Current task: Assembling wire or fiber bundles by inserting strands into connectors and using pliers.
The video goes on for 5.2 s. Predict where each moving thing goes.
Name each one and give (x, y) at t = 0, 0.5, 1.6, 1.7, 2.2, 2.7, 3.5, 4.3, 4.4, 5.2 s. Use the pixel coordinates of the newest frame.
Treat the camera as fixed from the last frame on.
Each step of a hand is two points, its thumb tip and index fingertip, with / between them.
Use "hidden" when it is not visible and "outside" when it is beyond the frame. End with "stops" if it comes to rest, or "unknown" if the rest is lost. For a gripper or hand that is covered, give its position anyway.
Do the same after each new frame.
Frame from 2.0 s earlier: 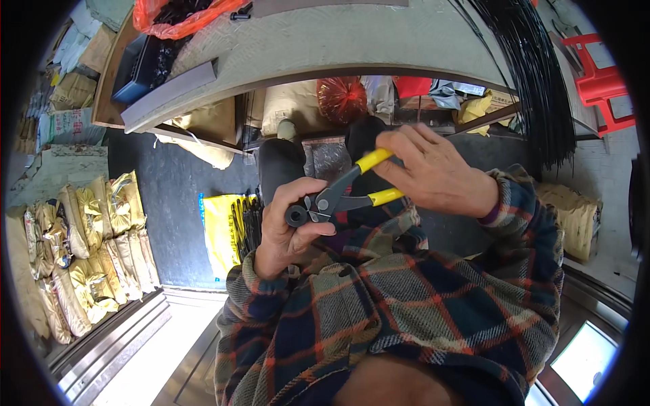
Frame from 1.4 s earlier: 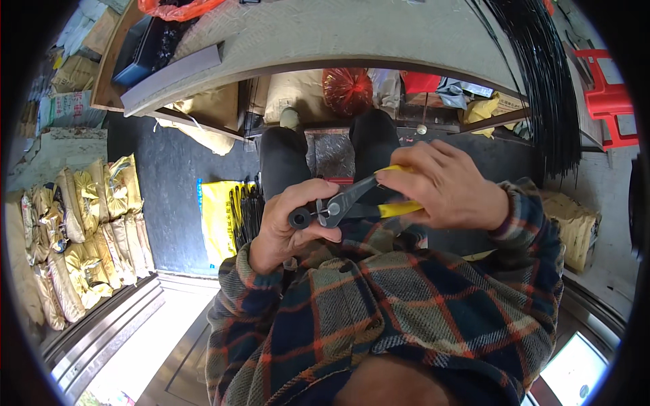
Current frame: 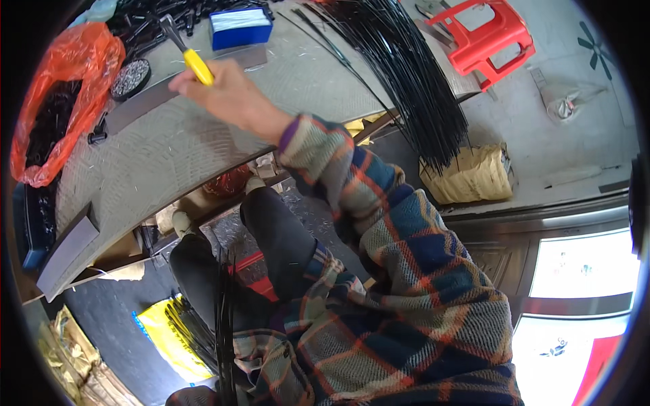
yellow-handled pliers: (188, 53) (100, 72) (207, 278) (229, 302) (263, 319) (241, 327) (234, 334) (270, 331) (270, 329) (273, 92)
black rib bundle with round hub: (225, 330) (159, 321) (218, 357) (234, 369) (240, 381) (194, 377) (207, 377) (221, 372) (222, 372) (145, 372)
left hand: outside outside/(130, 394) (211, 393)/(225, 325) (233, 404)/(234, 335) outside/(237, 348) (197, 402)/(203, 343) (219, 405)/(195, 335) (226, 400)/(228, 333) (229, 400)/(230, 332) (144, 373)/(136, 362)
right hand: (180, 91)/(177, 92) (118, 82)/(126, 69) (236, 356)/(224, 345) (255, 373)/(244, 364) (261, 385)/(255, 381) (260, 304)/(245, 307) (262, 289)/(234, 283) (313, 305)/(292, 311) (313, 302)/(293, 309) (319, 85)/(317, 65)

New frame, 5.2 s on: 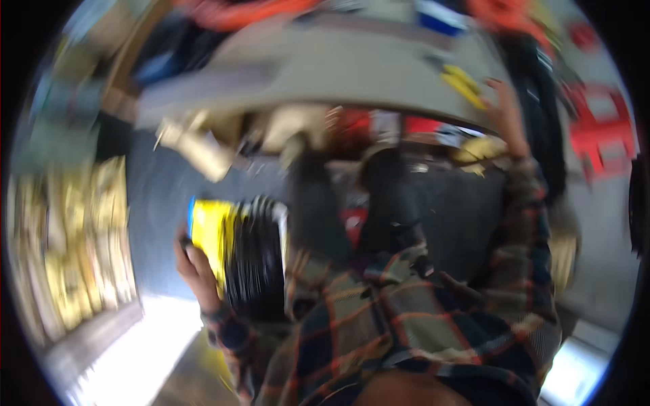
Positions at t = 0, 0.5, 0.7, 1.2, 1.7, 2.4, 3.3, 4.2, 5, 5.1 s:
bundle of thin black ribs: hidden (508, 81) (508, 81) (515, 84) (534, 69) (567, 32) (524, 80) (478, 37) (480, 55) (473, 66)
left hand: (189, 247)/(186, 233) (283, 210)/(271, 195) (321, 220)/(314, 204) (332, 222)/(328, 217) (333, 222)/(329, 217) (332, 220)/(329, 215) (496, 8)/(495, 30) (469, 1)/(473, 28) (455, 8)/(461, 31) (470, 17)/(468, 20)
right hand: (484, 98)/(488, 83) (503, 111)/(519, 111) (499, 105)/(510, 102) (507, 103)/(509, 104) (519, 80)/(517, 94) unknown

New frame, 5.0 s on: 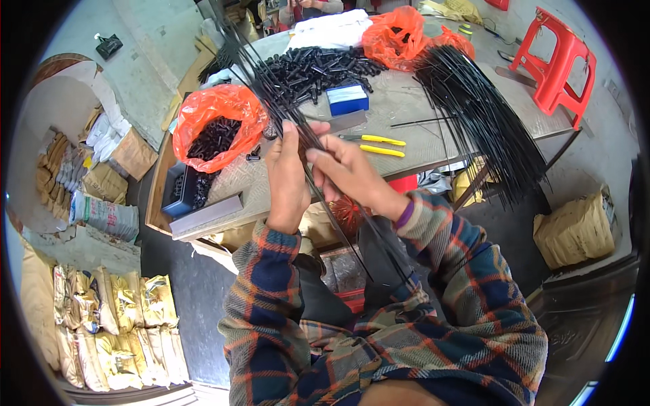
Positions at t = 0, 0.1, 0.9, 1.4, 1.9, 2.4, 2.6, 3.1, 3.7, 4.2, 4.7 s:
bundle of thin black ribs: (308, 142) (306, 152) (298, 144) (290, 154) (276, 156) (284, 151) (286, 150) (316, 157) (320, 165) (313, 192) (315, 203)
left hand: (286, 125)/(311, 126) (289, 127)/(306, 118) (259, 128)/(282, 119) (270, 129)/(288, 119) (280, 140)/(280, 124) (286, 137)/(285, 121) (289, 134)/(289, 120) (289, 177)/(285, 169) (314, 196)/(318, 195) (280, 150)/(286, 123) (328, 206)/(322, 168)
right hand: (314, 155)/(312, 159) (309, 176)/(308, 170) (313, 126)/(318, 139) (294, 164)/(297, 168) (319, 83)/(330, 94) (438, 131)/(440, 125) (450, 125)/(449, 121) (326, 178)/(315, 188) (334, 188)/(314, 193) (327, 224)/(319, 224) (340, 224)/(336, 215)

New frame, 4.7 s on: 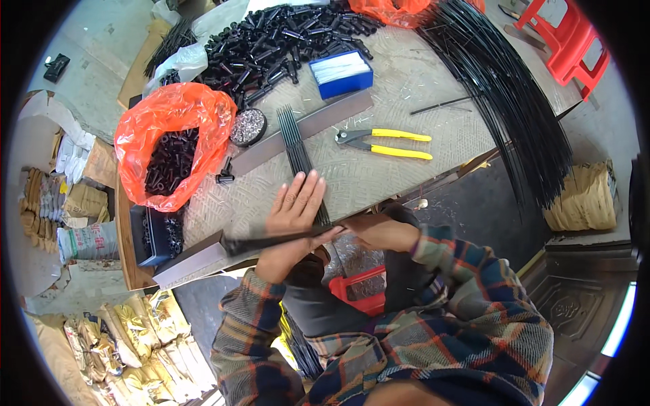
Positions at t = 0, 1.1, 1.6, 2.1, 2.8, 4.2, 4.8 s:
bundle of thin black ribs: (317, 221) (319, 220) (319, 223) (320, 227) (321, 226) (333, 240) hidden
thin metal wire: hidden hidden (292, 109) (295, 110) (288, 110) (299, 117) (290, 125)
left hand: (336, 229)/(323, 181) (312, 217)/(317, 174) (300, 215)/(312, 174) (298, 217)/(311, 175) (306, 218)/(317, 174) (357, 246)/(325, 191) unknown
right hand: (350, 237)/(344, 226) (344, 64)/(343, 63) (308, 112)/(298, 114) (309, 106)/(298, 106) (301, 105)/(296, 105) (317, 97)/(309, 99) (318, 108)/(304, 112)

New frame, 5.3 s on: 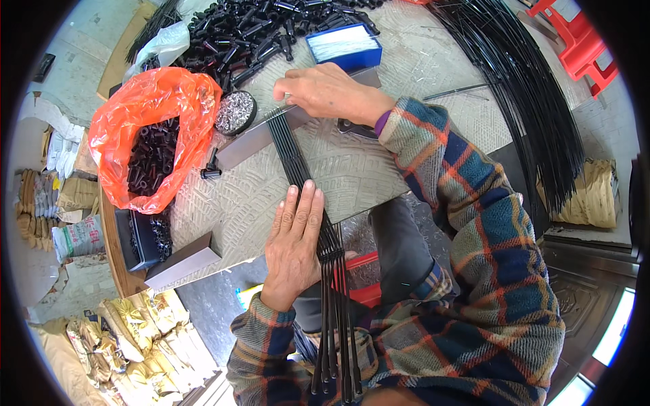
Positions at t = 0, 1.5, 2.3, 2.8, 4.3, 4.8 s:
bundle of thin black ribs: hidden (316, 254) (334, 294) (325, 289) (316, 239) (359, 262)
thin metal wire: hidden (372, 269) (326, 283) (327, 317) hidden hidden
right hand: (291, 98)/(283, 95) (436, 248)/(417, 246) (400, 247)/(357, 277) (367, 295)/(358, 319) (382, 293)/(375, 287) (367, 303)/(361, 298)

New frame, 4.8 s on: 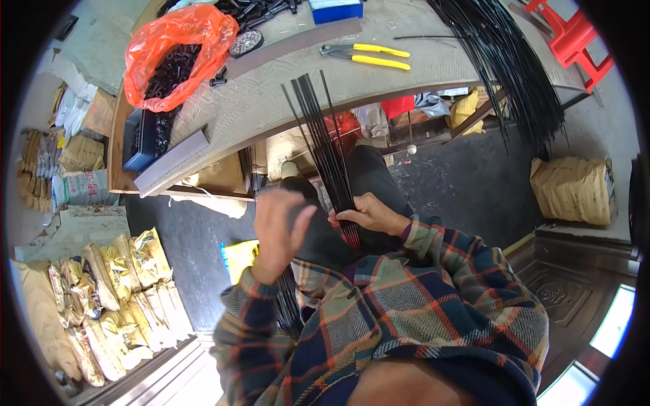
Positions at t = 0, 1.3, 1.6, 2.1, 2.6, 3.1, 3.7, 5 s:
bundle of thin black ribs: (333, 173) (321, 222) (314, 212) (324, 229) (313, 249) (337, 251) (344, 258) (339, 252)
thin metal wire: hidden (296, 162) (290, 155) (294, 159) (298, 164) (303, 169) (319, 185) (299, 176)
thin metal wire: hidden (300, 167) (296, 160) (303, 162) (310, 165) (318, 168) (331, 184) (303, 181)
short black plastic connector: (217, 81) (217, 81) (217, 81) (214, 81) (235, 124) (295, 154) (296, 175) (282, 179)
black plastic tube connector: hidden hidden hidden hidden (252, 98) (309, 121) (302, 140) (352, 168)
left hand: (319, 215)/(315, 197) (309, 169)/(320, 167) (302, 162)/(314, 163) (305, 167)/(318, 167) (262, 174)/(284, 166) (290, 182)/(308, 178) (317, 203)/(306, 186) (294, 199)/(279, 187)
right hand: (339, 216)/(334, 214) (277, 17)/(276, 14) (270, 13)/(273, 11) (222, 79)/(225, 71) (240, 122)/(242, 113) (289, 145)/(285, 145) (285, 171)/(289, 165) (324, 160)/(321, 159)

